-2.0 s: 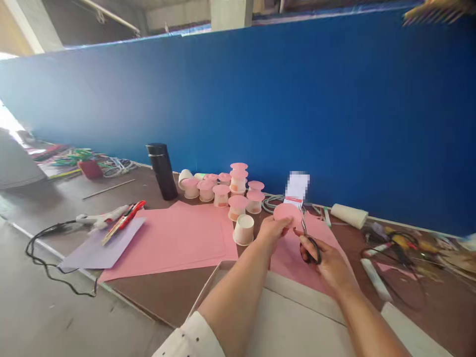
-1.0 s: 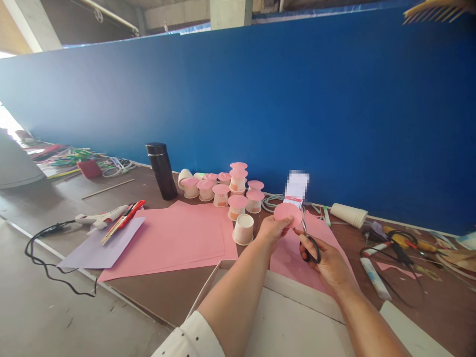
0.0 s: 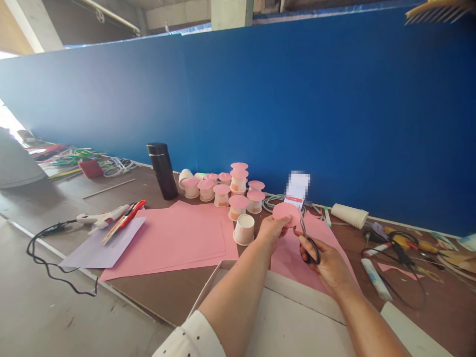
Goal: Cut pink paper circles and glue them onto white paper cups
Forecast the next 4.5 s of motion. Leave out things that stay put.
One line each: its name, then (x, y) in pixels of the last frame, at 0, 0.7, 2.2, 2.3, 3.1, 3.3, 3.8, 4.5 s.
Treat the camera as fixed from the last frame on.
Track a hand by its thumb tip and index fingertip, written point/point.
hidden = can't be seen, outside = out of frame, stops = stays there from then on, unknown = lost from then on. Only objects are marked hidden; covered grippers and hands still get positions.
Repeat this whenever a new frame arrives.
right hand: (299, 235)/(294, 235) (300, 236)/(294, 234) (301, 235)/(296, 234) (303, 234)/(299, 232) (302, 234)/(297, 233) (302, 234)/(297, 233) (297, 237)/(289, 236) (291, 241)/(284, 241)

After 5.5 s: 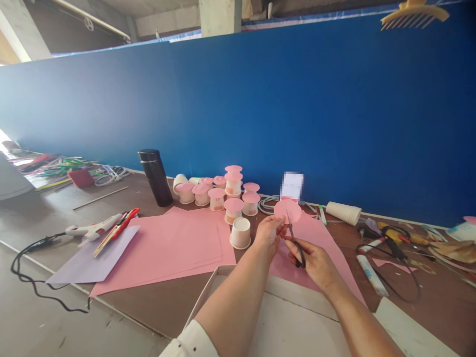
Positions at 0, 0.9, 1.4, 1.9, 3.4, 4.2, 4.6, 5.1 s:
pink paper circle: (288, 210) (286, 210) (287, 210) (286, 212) (305, 221) (298, 223) (294, 222) (286, 235)
black-handled scissors: (295, 244) (292, 244) (291, 245) (291, 245) (301, 250) (310, 253) stops
white glue stick: (372, 276) (372, 276) (372, 276) (372, 276) (372, 276) (362, 256) (358, 248) (320, 236)
cut pink paper sheet: (311, 253) (311, 253) (311, 253) (311, 253) (311, 253) (311, 253) (311, 253) (312, 265)
left hand: (286, 215)/(280, 218) (284, 216)/(281, 218) (286, 216)/(280, 219) (286, 215)/(281, 218) (303, 226)/(294, 228) (291, 226)/(290, 228) (292, 222)/(288, 227) (279, 234)/(273, 225)
right hand: (287, 242)/(282, 244) (286, 241)/(285, 247) (287, 241)/(283, 242) (286, 241)/(284, 241) (294, 252)/(306, 258) unknown

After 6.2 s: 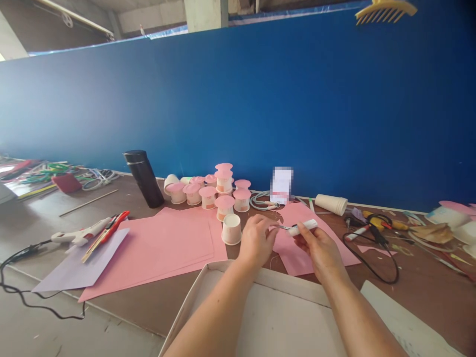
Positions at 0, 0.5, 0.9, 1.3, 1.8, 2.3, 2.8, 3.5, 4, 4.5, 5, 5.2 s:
white glue stick: (303, 227) (299, 228) (302, 227) (301, 227) (309, 229) (306, 230) (304, 229) (304, 229) (297, 231) (291, 232) (286, 233) (283, 233)
left hand: (277, 227)/(279, 224) (289, 239)/(286, 235) (282, 226)/(286, 240) (292, 240)/(287, 234) (271, 243)/(278, 237) (277, 253)/(278, 250) (277, 252)/(277, 248) (281, 242)/(279, 249) (276, 237)/(278, 242) stops
right hand: (298, 221)/(296, 225) (294, 225)/(292, 227) (301, 222)/(297, 223) (298, 221)/(295, 223) (304, 221)/(302, 225) (299, 223)/(298, 227) (300, 221)/(299, 224) (300, 222)/(298, 225) (290, 229)/(291, 232) (285, 235)/(287, 235) (282, 238)/(281, 235) (282, 239)/(281, 237)

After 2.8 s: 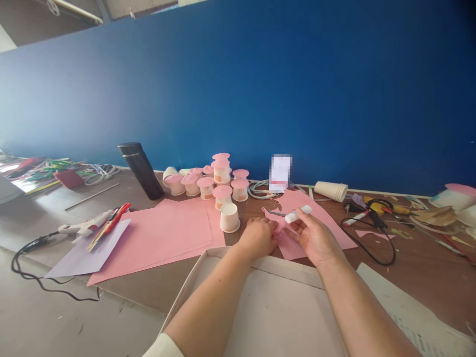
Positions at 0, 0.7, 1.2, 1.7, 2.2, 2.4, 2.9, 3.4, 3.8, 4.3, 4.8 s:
white glue stick: (298, 214) (298, 214) (292, 217) (289, 219) (284, 220) (282, 220) (282, 222) (299, 218) (289, 222) (287, 226) (302, 216)
left hand: (274, 238)/(273, 234) (277, 228)/(276, 235) (273, 224)/(275, 229) (273, 223)/(275, 231) (273, 223)/(277, 228) (272, 225)/(277, 228) (272, 226)/(275, 230) stops
right hand: (296, 207)/(295, 210) (295, 208)/(294, 211) (286, 216)/(288, 218) (282, 221)/(284, 221) (279, 224)/(278, 222) (279, 226)/(278, 223) (280, 229)/(279, 227) (291, 218)/(296, 218) (281, 224)/(286, 223) (282, 231)/(281, 227) (293, 216)/(299, 217)

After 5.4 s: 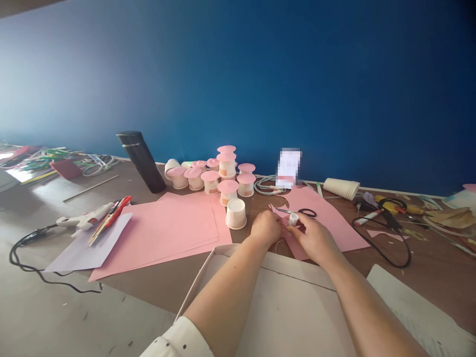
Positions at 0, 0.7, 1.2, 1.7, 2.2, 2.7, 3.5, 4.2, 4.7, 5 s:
white glue stick: (293, 220) (296, 218) (292, 220) (300, 217) (291, 218) (309, 217) (296, 222) (296, 217) (289, 219) (292, 222)
right hand: (288, 225)/(286, 220) (289, 221)/(292, 221) (288, 227)/(286, 223) (292, 219)/(297, 220) (286, 224)/(284, 219) (302, 215)/(306, 218) (291, 227)/(288, 222) (288, 221)/(293, 224) (287, 226)/(288, 225) (289, 228)/(291, 228)

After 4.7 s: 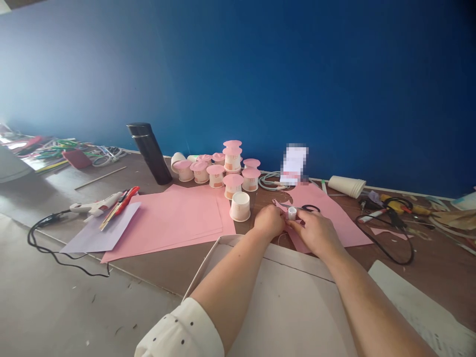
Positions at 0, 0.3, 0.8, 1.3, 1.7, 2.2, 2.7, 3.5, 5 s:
white glue stick: (292, 213) (296, 217) (303, 212) (296, 214) (297, 218) (304, 211) (293, 213) (313, 210) (308, 211)
right hand: (290, 220)/(291, 220) (292, 222)/(294, 223) (296, 216)/(299, 216) (291, 220)/(291, 215) (293, 224)/(292, 222) (296, 214)/(300, 215) (290, 220)/(292, 219) (310, 205)/(304, 206) (300, 210)/(306, 215)

